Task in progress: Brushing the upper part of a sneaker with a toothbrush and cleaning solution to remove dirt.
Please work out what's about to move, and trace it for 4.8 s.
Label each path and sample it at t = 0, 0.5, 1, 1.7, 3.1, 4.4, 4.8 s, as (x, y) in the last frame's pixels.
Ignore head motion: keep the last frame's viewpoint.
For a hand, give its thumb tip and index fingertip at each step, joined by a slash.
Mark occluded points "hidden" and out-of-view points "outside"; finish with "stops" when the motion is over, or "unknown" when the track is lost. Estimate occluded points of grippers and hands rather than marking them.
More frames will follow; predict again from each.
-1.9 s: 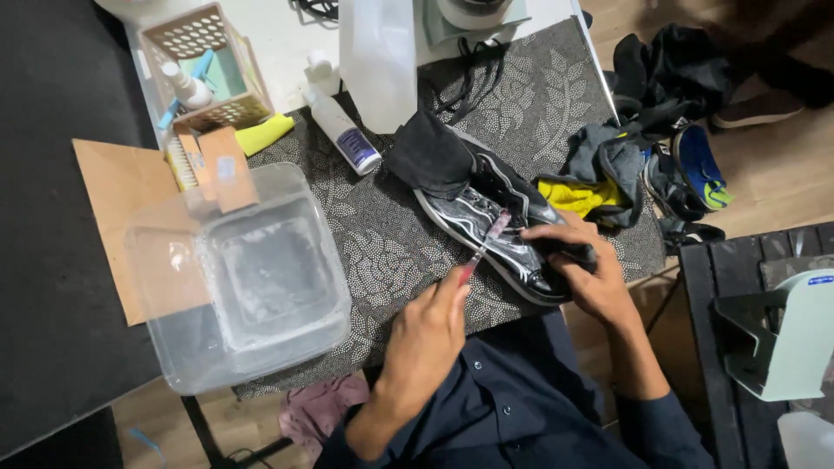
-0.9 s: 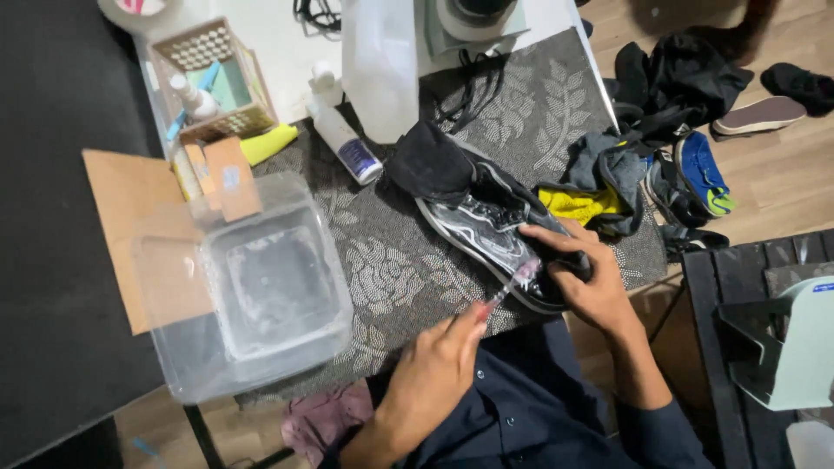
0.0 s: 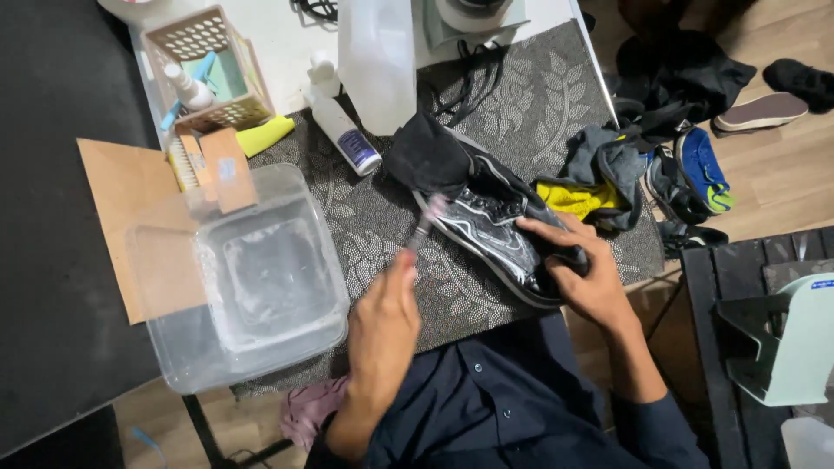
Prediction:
red and white toothbrush: (409, 253) (471, 279) (440, 266) (445, 257) (460, 259) (452, 260) (486, 284)
left hand: (409, 279)/(410, 252) (460, 300)/(475, 284) (418, 296)/(442, 284) (433, 281)/(445, 257) (442, 293)/(459, 255) (436, 302)/(452, 304) (471, 314)/(487, 275)

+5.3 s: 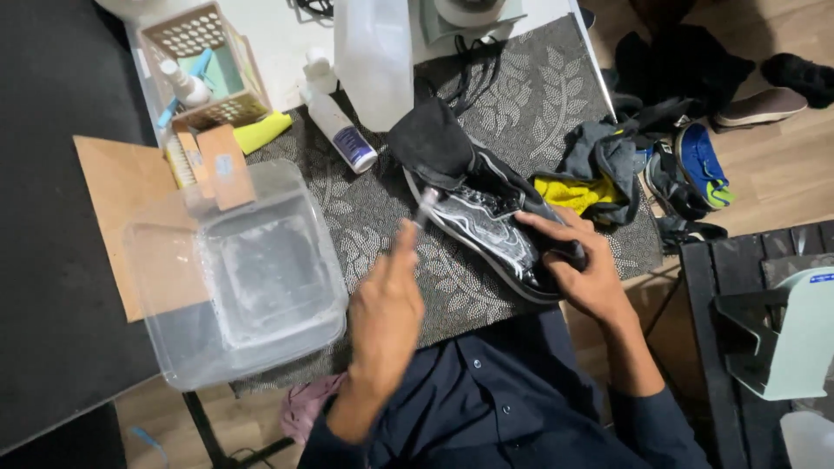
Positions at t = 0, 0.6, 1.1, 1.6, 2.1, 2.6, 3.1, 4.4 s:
black sneaker with white trim: (487, 211) (484, 210) (485, 212) (486, 210) (485, 210) (484, 208) (485, 206) (469, 255)
red and white toothbrush: (410, 236) (422, 239) (455, 261) (433, 241) (450, 253) (449, 255) (435, 249) (246, 266)
left hand: (408, 269)/(411, 228) (425, 281)/(428, 255) (439, 289)/(452, 254) (429, 275)/(434, 239) (435, 287)/(450, 247) (437, 285)/(443, 250) (427, 296)/(449, 254) (236, 304)/(244, 258)
right hand: (544, 261)/(519, 215) (550, 261)/(518, 217) (550, 262)/(519, 216) (555, 263)/(519, 216) (553, 263)/(518, 216) (549, 259)/(518, 216) (549, 253)/(523, 215) (502, 340)/(467, 268)

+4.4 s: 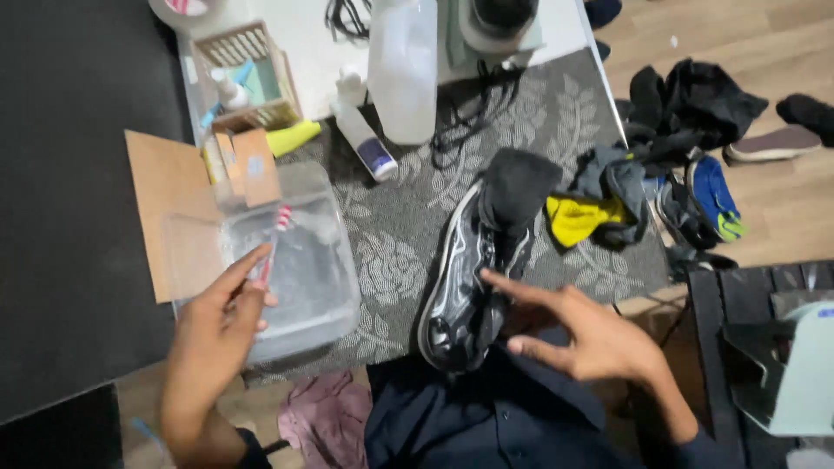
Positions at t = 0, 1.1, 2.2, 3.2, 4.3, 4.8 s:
red and white toothbrush: (267, 262) (367, 303) (564, 231) (545, 266) (566, 227) (577, 194)
left hand: (256, 296)/(266, 254) (404, 334)/(387, 293) (465, 363)/(486, 336) (470, 345)/(475, 336) stops
right hand: (508, 348)/(477, 278) (420, 334)/(407, 311) (587, 265)/(571, 227) (590, 285)/(550, 248) (582, 260)/(561, 227) (595, 235)/(572, 196)

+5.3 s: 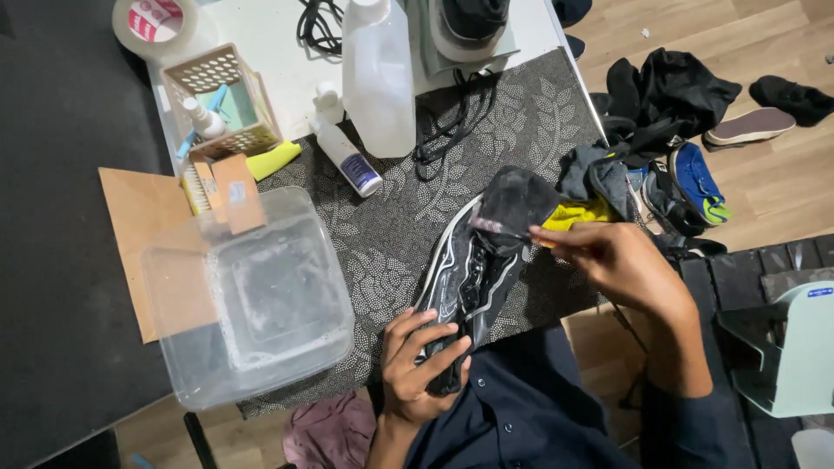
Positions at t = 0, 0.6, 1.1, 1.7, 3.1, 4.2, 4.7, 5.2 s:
red and white toothbrush: (536, 237) (558, 196) (543, 238) (544, 242) (558, 263) (593, 245) (618, 206) (551, 198)
right hand: (571, 257)/(538, 220) (581, 229)/(558, 192) (574, 258)/(549, 225) (581, 257)/(554, 228) (599, 279)/(566, 247) (619, 269)/(598, 239) (631, 234)/(621, 203) (580, 226)/(554, 189)

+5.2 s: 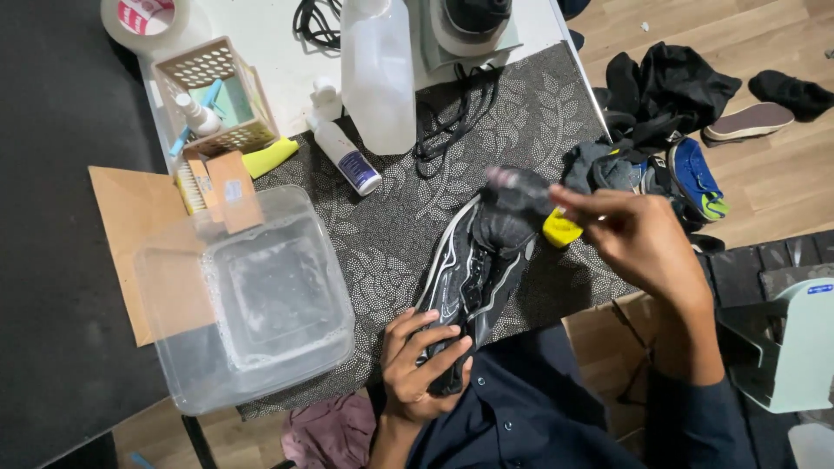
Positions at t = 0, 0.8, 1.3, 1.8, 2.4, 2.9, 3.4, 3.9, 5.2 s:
red and white toothbrush: (553, 195) (545, 220) (554, 232) (561, 242) (575, 235) (569, 220) (539, 250) (555, 220) (604, 234)
right hand: (582, 224)/(556, 186) (573, 243)/(551, 214) (583, 257)/(556, 223) (596, 270)/(571, 249) (608, 266)/(573, 233) (596, 256)/(561, 230) (585, 265)/(541, 240) (587, 254)/(550, 225) (635, 256)/(613, 226)

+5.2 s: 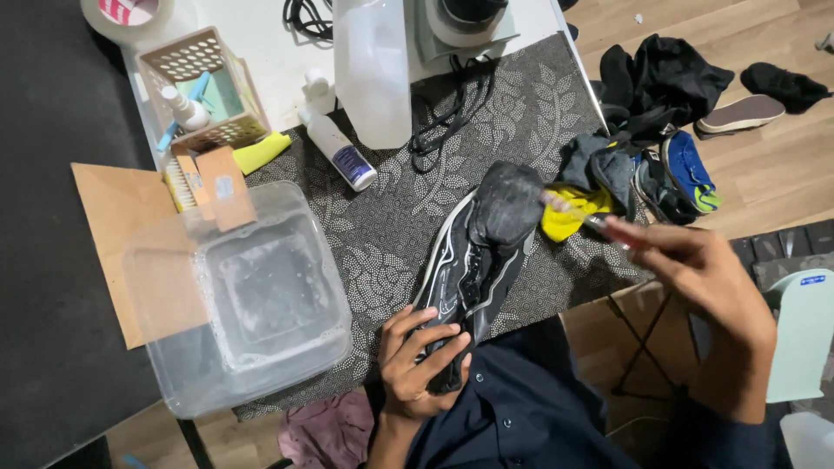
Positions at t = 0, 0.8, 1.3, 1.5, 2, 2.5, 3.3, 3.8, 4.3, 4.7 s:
black sneaker with white trim: (470, 275) (471, 272) (471, 269) (472, 263) (475, 245) (470, 238) (471, 248) (448, 254) stops
red and white toothbrush: (603, 227) (593, 201) (542, 246) (532, 274) (553, 226) (408, 361) (249, 299) (250, 295) (440, 313) (498, 289)
left hand: (465, 353)/(469, 338) (465, 351)/(470, 338) (466, 337)/(468, 325) (462, 328)/(438, 314) (469, 314)/(443, 301) (438, 362)/(457, 351) (254, 313)/(245, 300) (250, 329)/(247, 304) (482, 374)/(467, 318) (541, 385)/(521, 343)
right hand: (635, 249)/(612, 219) (607, 226)/(594, 196) (585, 273)/(550, 243) (572, 293)/(533, 268) (584, 263)/(557, 224) (485, 367)/(459, 294) (500, 315)/(481, 264) (480, 353)/(453, 298) (499, 340)/(474, 314) (493, 296)/(477, 267)

